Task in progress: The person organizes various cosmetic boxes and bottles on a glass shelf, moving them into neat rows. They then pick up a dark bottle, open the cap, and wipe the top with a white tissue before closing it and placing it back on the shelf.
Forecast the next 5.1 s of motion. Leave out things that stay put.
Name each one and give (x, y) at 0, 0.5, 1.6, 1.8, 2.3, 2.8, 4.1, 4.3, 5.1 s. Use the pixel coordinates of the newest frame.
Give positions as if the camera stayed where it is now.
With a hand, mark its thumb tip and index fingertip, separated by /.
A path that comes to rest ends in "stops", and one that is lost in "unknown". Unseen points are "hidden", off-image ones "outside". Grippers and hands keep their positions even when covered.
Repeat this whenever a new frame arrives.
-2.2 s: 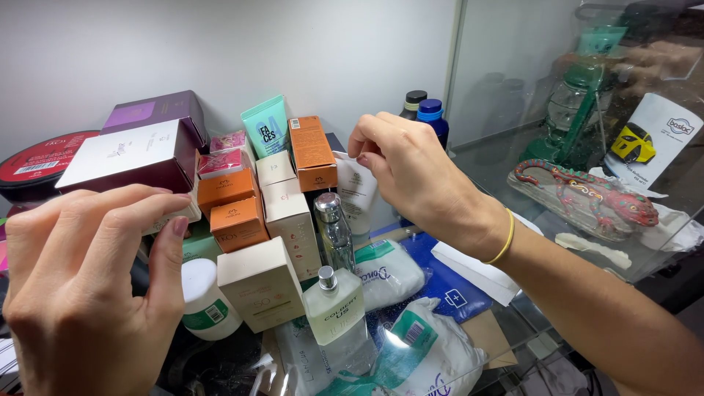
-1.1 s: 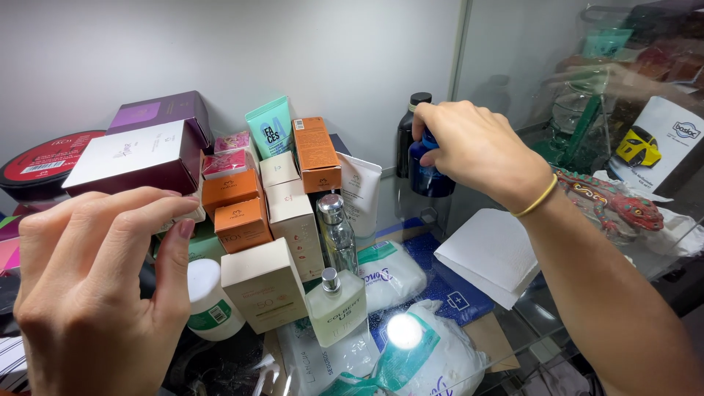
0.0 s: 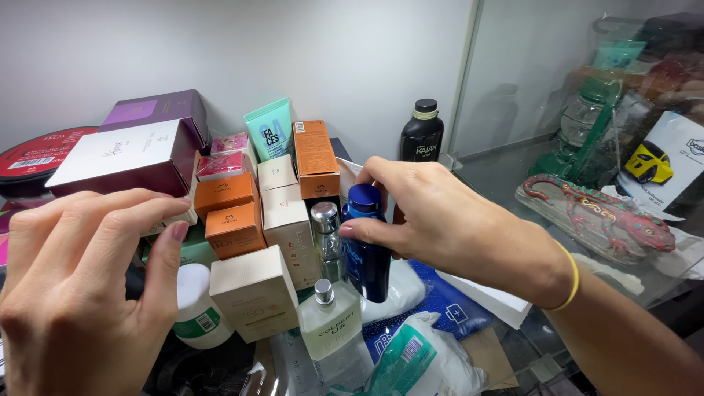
blue perfume bottle: (366, 247) (381, 237) stops
dark glass perfume bottle: (421, 143) (421, 143) (434, 156) (432, 157) (465, 196) (485, 299) (437, 313) stops
black spray top with flip cap: (425, 113) (425, 113) hidden hidden hidden (496, 256) (443, 266) (450, 265) (444, 268)
white paper tissue: (489, 297) (489, 297) (499, 253) (498, 258) (499, 286) (563, 324) (557, 274) (609, 215) (540, 229)
left hand: (168, 206)/(179, 205) (173, 207)/(178, 206) (437, 131)/(431, 108) (441, 134)/(432, 108) (474, 176)/(449, 150) (477, 274)/(454, 275) (463, 318)/(428, 262) (467, 316)/(440, 260) (464, 321)/(432, 266)
right hand: (345, 231)/(377, 211) (435, 261)/(431, 191) (461, 322)/(448, 264) (465, 326)/(447, 272) (483, 327)/(462, 295) (602, 387)/(526, 368) (551, 225)/(487, 206) (591, 194)/(565, 169) (560, 299)/(519, 279)

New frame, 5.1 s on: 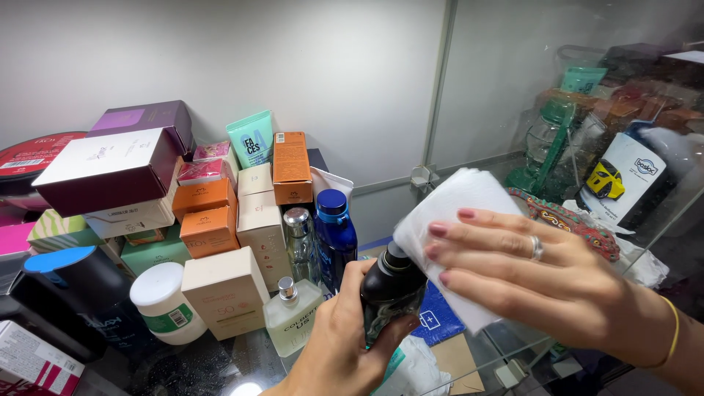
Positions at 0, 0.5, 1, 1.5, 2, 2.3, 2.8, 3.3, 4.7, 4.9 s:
black spray top with flip cap: (394, 270) (391, 286) (393, 265) (397, 271) (399, 267) (380, 284) (393, 268) (396, 274) (410, 267) (412, 270)
white paper tissue: (458, 231) (388, 272) (429, 249) (421, 248) (444, 195) (418, 265) (455, 234) (478, 269) (430, 253) hidden
left hand: (413, 320)/(388, 268) (413, 321)/(384, 278) (412, 322)/(387, 267) (412, 324)/(389, 271) (416, 323)/(391, 278) (417, 323)/(390, 276) (413, 322)/(389, 272) (414, 329)/(390, 273) (421, 320)/(407, 269) (418, 325)/(396, 289)
right hand: (474, 293)/(444, 276) (403, 260)/(385, 269) (465, 241)/(426, 256) (464, 232)/(428, 251) (449, 185)/(430, 189) (444, 270)/(390, 254) (454, 294)/(439, 280) (486, 338)/(465, 324) (407, 297)/(415, 245) (384, 266)/(419, 270)

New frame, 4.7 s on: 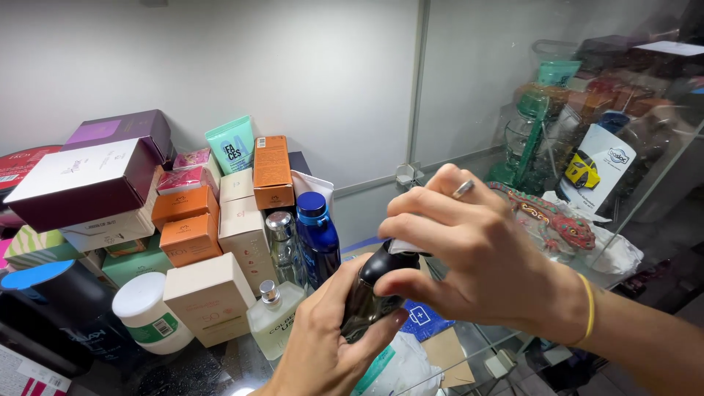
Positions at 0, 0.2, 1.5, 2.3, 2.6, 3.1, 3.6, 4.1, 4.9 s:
dark glass perfume bottle: (371, 304) (372, 310) (390, 339) (387, 345) (372, 321) (367, 300) (378, 305) (380, 309) (384, 319)
black spray top with flip cap: (389, 262) (391, 264) (401, 276) (407, 282) (388, 238) (388, 247) (394, 237) (401, 233) (406, 235)
white paper tissue: (407, 246) hidden hidden hidden hidden (441, 259) stops
left hand: (403, 312)/(389, 264) (402, 318)/(380, 284) (398, 321)/(412, 306) (390, 322)/(414, 329) (374, 292)/(395, 286) (394, 309)/(373, 258) (400, 318)/(379, 264) (404, 304)/(390, 287) (386, 301)/(401, 271)
right hand: (381, 289)/(392, 240) (360, 261)/(398, 264) (400, 238)/(402, 266) (415, 244)/(390, 272) (439, 175)/(378, 170) (446, 229)/(407, 174) (365, 245)/(355, 217) (381, 275)/(369, 165) (435, 255)/(385, 173)

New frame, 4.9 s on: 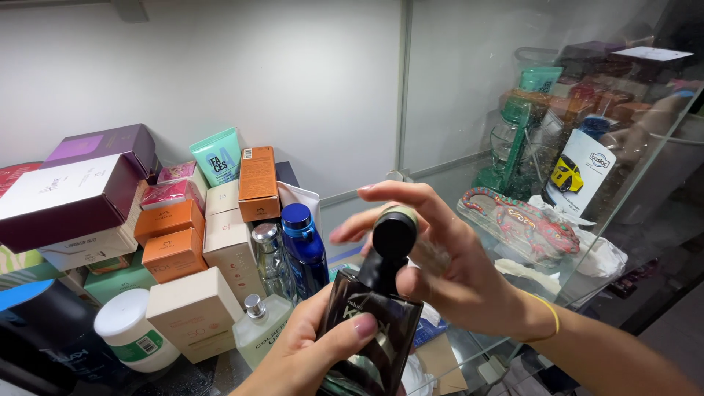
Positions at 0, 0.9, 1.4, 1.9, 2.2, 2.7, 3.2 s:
dark glass perfume bottle: (367, 339) (356, 321) (351, 317) (363, 326) (358, 332) (363, 306) (359, 302)
black spray top with flip cap: (386, 255) (371, 244) (365, 246) (379, 243) (398, 222) (466, 189) (475, 198)
left hand: (369, 321)/(386, 288) (372, 300)/(367, 285) (375, 313)/(354, 283) (378, 316)/(366, 292) (360, 298)/(377, 285) (392, 325)/(370, 272) (385, 321)/(357, 278)
right hand: (407, 284)/(361, 195) (398, 228)/(391, 177) (400, 263)/(359, 237) (383, 281)/(364, 223) (414, 245)/(396, 199) (473, 205)/(470, 154) (487, 207)/(485, 173)

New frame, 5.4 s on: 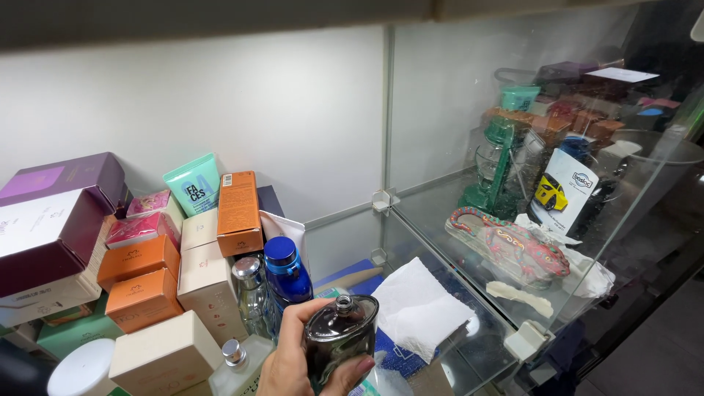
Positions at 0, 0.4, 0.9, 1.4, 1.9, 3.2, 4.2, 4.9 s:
dark glass perfume bottle: (340, 341) (340, 341) (341, 347) (342, 353) (343, 349) (346, 357) (340, 360) (349, 372)
black spray top with flip cap: hidden hidden (420, 240) (323, 321) (336, 316) (334, 321) (331, 302) (387, 328)
left hand: (371, 360)/(332, 304) (373, 362)/(330, 307) (374, 369)/(335, 310) (366, 365)/(327, 292) (370, 365)/(334, 314) (368, 370)/(347, 319) (365, 364)/(347, 337) (381, 387)/(353, 318)

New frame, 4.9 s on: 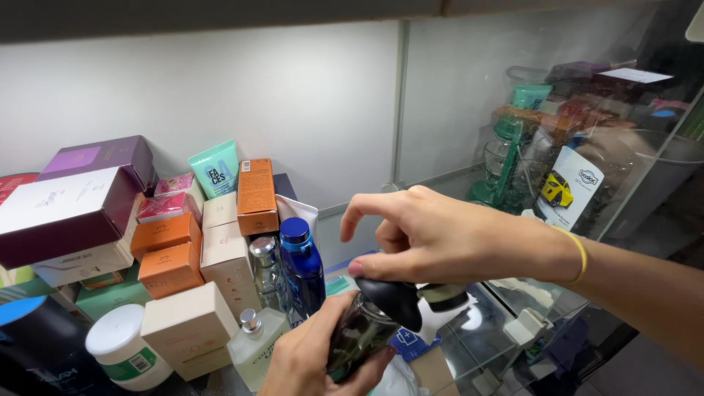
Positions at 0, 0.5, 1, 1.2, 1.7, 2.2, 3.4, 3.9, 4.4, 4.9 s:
dark glass perfume bottle: (360, 339) (357, 331) (353, 328) (351, 323) (362, 345) (358, 339) (345, 321) (347, 327) (345, 334) (339, 322)
black spray top with flip cap: (397, 297) (384, 275) (372, 269) (370, 267) (396, 307) (392, 293) (360, 277) (353, 276) (360, 288) (352, 272)
white paper tissue: (438, 316) (438, 316) (438, 316) (438, 316) (438, 316) (438, 316) (438, 316) (407, 301) (417, 283) (417, 283)
left hand: (389, 354)/(365, 292) (383, 339)/(378, 297) (379, 340)/(349, 285) (374, 332)/(348, 281) (374, 359)/(389, 323) (388, 357)/(381, 309) (373, 329)/(351, 282) (375, 335)/(344, 285) (375, 334)/(350, 283) (368, 332)/(339, 278)
right hand: (350, 271)/(352, 253) (391, 290)/(360, 266) (358, 283)/(364, 239) (355, 278)/(364, 229) (418, 348)/(372, 292) (400, 327)/(384, 279) (406, 353)/(390, 306) (410, 318)/(411, 312) (383, 347)/(364, 275) (424, 289)/(413, 290)

